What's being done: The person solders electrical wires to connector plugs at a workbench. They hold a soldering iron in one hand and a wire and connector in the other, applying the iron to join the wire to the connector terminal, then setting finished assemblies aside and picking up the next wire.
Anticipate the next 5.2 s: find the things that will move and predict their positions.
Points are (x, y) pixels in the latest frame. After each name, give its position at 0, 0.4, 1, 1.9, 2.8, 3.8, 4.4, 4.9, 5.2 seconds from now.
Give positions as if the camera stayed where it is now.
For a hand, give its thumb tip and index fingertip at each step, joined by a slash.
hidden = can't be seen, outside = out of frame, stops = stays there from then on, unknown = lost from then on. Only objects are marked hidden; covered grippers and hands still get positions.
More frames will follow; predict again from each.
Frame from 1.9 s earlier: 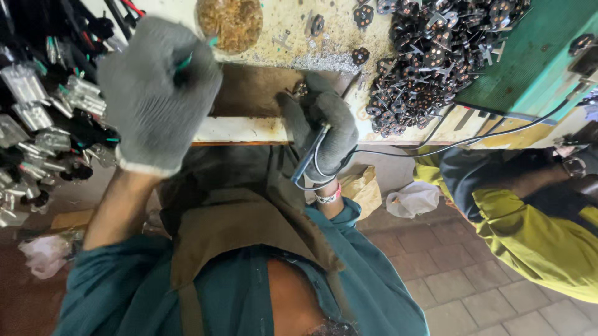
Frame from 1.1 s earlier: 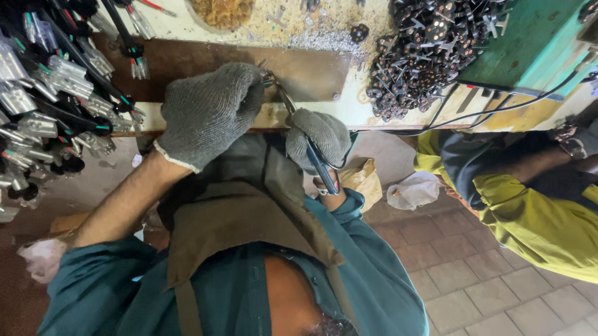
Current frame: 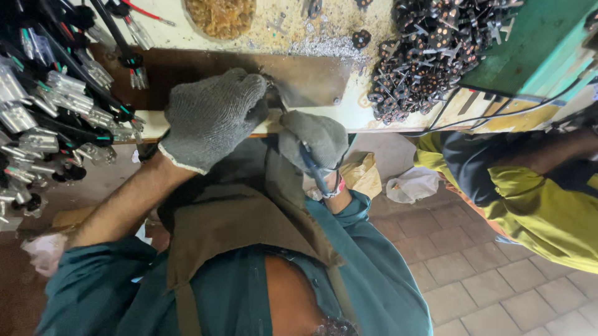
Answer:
blue-handled soldering iron: (302, 146) (302, 144) (304, 144) (324, 164) (293, 146) (322, 141) (326, 123) (322, 127) (328, 130)
black cable with red and green wires: hidden hidden hidden (257, 118) (245, 105) (234, 126) (235, 112) (250, 118) (257, 114)
round black connector plug: (264, 80) (268, 73) (269, 78) (264, 113) (256, 91) (261, 105) (262, 91) (270, 102) (277, 98)
left hand: (262, 109)/(258, 92) (264, 102)/(258, 90) (265, 110)/(261, 90) (257, 125)/(256, 120) (242, 106)/(241, 103) (252, 136)/(244, 127) (250, 117)/(244, 109) (264, 125)/(260, 114) (273, 118)/(268, 107)
right hand: (284, 133)/(290, 123) (285, 127)/(290, 119) (279, 133)/(289, 120) (308, 150)/(320, 133) (257, 132)/(280, 118) (284, 131)/(305, 113) (292, 111)/(295, 97) (287, 115)/(320, 98) (291, 116)/(330, 98)

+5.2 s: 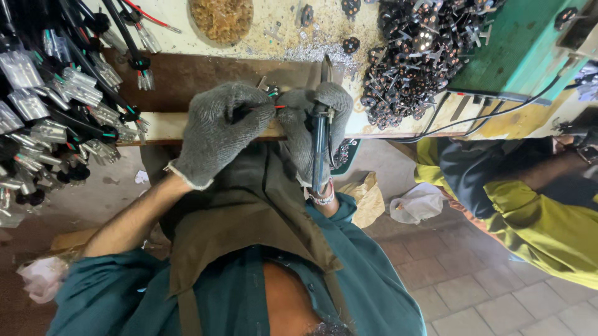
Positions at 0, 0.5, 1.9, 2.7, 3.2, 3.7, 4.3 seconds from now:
blue-handled soldering iron: (320, 124) (333, 112) (301, 121) (316, 150) (300, 137) (304, 138) (299, 132)
black cable with red and green wires: (252, 108) outside (260, 89) (261, 85) (264, 74) hidden hidden
round black connector plug: (271, 91) outside (268, 85) (267, 82) (267, 69) (269, 64) (271, 60)
left hand: (267, 110)/(263, 99) outside (259, 98)/(255, 87) (265, 93)/(254, 85) (265, 81)/(259, 72) (266, 90)/(261, 76) (266, 83)/(264, 63)
right hand: (285, 112)/(322, 92) (303, 92)/(326, 83) (268, 107)/(280, 87) (301, 127)/(299, 117) (285, 125)/(288, 113) (296, 129)/(296, 114) (283, 120)/(289, 107)

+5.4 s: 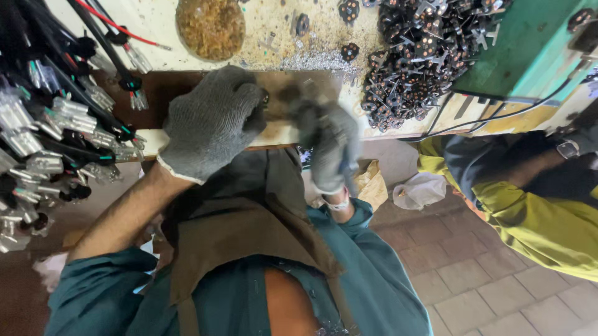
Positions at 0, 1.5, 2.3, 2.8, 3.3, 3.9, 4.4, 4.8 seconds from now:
blue-handled soldering iron: (335, 145) (287, 176) (342, 178) (311, 154) (347, 153) (342, 123) (306, 186) (293, 176)
black cable with red and green wires: hidden (221, 140) (262, 147) (239, 129) hidden hidden hidden hidden
round black connector plug: (263, 98) (235, 133) (273, 138) (276, 124) hidden hidden hidden hidden
black cable with red and green wires: hidden hidden hidden hidden hidden hidden (214, 183) (228, 168)
left hand: (259, 114)/(253, 99) (233, 139)/(223, 137) (268, 144)/(263, 144) (231, 145)/(222, 127) (433, 121)/(487, 87) (39, 12)/outside (216, 177)/(225, 154) (232, 191)/(238, 166)
right hand: (326, 137)/(330, 128) (281, 157)/(278, 141) (328, 157)/(331, 149) (284, 125)/(302, 120) (313, 136)/(330, 124) (308, 118)/(317, 107) (255, 175)/(257, 168) (258, 161)/(258, 155)

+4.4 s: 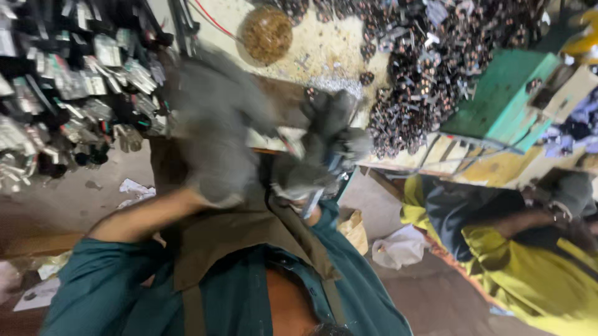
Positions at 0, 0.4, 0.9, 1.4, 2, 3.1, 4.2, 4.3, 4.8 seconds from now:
blue-handled soldering iron: (332, 168) (317, 163) (333, 145) (336, 158) (333, 152) (340, 121) (315, 156) (315, 153) (310, 154)
black cable with red and green wires: (266, 129) (264, 138) (267, 111) (278, 136) (282, 130) (246, 27) (274, 103) (274, 101) hidden
round black connector plug: (311, 94) (311, 94) (311, 94) (311, 94) (311, 94) (315, 91) (286, 101) stops
left hand: (274, 117)/(280, 107) (272, 149)/(277, 134) (273, 118)/(270, 109) (279, 164)/(276, 137) (281, 131)/(279, 121) (262, 21)/(252, 21) (281, 108)/(274, 103) (282, 106)/(274, 103) (283, 110)/(281, 99)
right hand: (286, 151)/(289, 145) (288, 142)/(288, 139) (305, 135)/(319, 123) (293, 140)/(332, 129) (313, 142)/(320, 134) (305, 95)/(329, 98) (303, 145)/(308, 135) (302, 141)/(306, 133) (297, 137)/(301, 130)

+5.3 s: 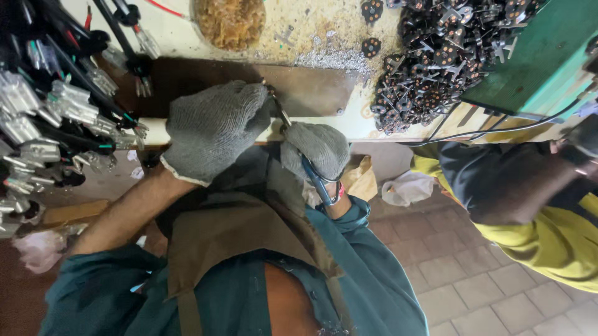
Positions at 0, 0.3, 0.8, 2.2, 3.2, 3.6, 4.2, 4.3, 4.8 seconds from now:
blue-handled soldering iron: (302, 156) (300, 148) (298, 141) (314, 112) (319, 166) (328, 139) (325, 156) (328, 147) (319, 173)
black cable with red and green wires: hidden hidden hidden hidden (231, 140) (248, 129) (246, 145) (238, 149) (240, 165)
round black connector plug: (268, 90) (270, 83) (269, 80) hidden (252, 99) (265, 100) (262, 109) (266, 112) (267, 129)
left hand: (265, 115)/(262, 95) (268, 102)/(264, 86) (263, 97)/(264, 83) (286, 106)/(279, 83) (251, 149)/(244, 136) (266, 136)/(260, 133) (265, 152)/(259, 142) (263, 153)/(259, 145) (258, 175)/(258, 160)
right hand: (288, 138)/(291, 132) (290, 137)/(286, 124) (285, 135)/(285, 118) (325, 90)/(315, 81) (284, 153)/(312, 144) (286, 134)/(325, 109) (279, 141)/(304, 131) (299, 130)/(312, 117) (281, 166)/(296, 163)

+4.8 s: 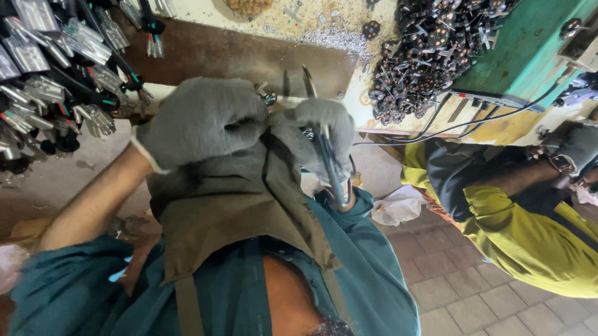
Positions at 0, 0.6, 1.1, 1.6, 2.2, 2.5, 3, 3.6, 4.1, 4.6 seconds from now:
blue-handled soldering iron: (320, 136) (332, 119) (331, 127) (341, 124) (330, 116) (305, 117) (312, 117) (309, 112) (310, 142) (305, 133)
black cable with red and green wires: (243, 121) (250, 97) (267, 107) (206, 38) (221, 48) (261, 104) (274, 85) (271, 80) (269, 79) (271, 74)
round black connector plug: (269, 96) (273, 71) (282, 84) outside (228, 3) (272, 82) (281, 81) (277, 77) (274, 76) (274, 70)
left hand: (260, 132)/(261, 117) (274, 100)/(269, 91) (284, 110)/(278, 115) (230, 26)/(230, 24) (242, 47)/(230, 50) (276, 116)/(271, 103) (274, 88)/(267, 78) (268, 94)/(263, 77) (265, 93)/(261, 77) (268, 91)/(265, 73)
right hand: (282, 129)/(298, 124) (297, 101)/(327, 83) (292, 108)/(305, 100) (311, 98)/(319, 94) (310, 87)/(316, 87) (285, 107)/(294, 91) (289, 93)/(301, 86) (275, 96)/(291, 77) (294, 128)/(298, 119) (288, 117)/(295, 109)

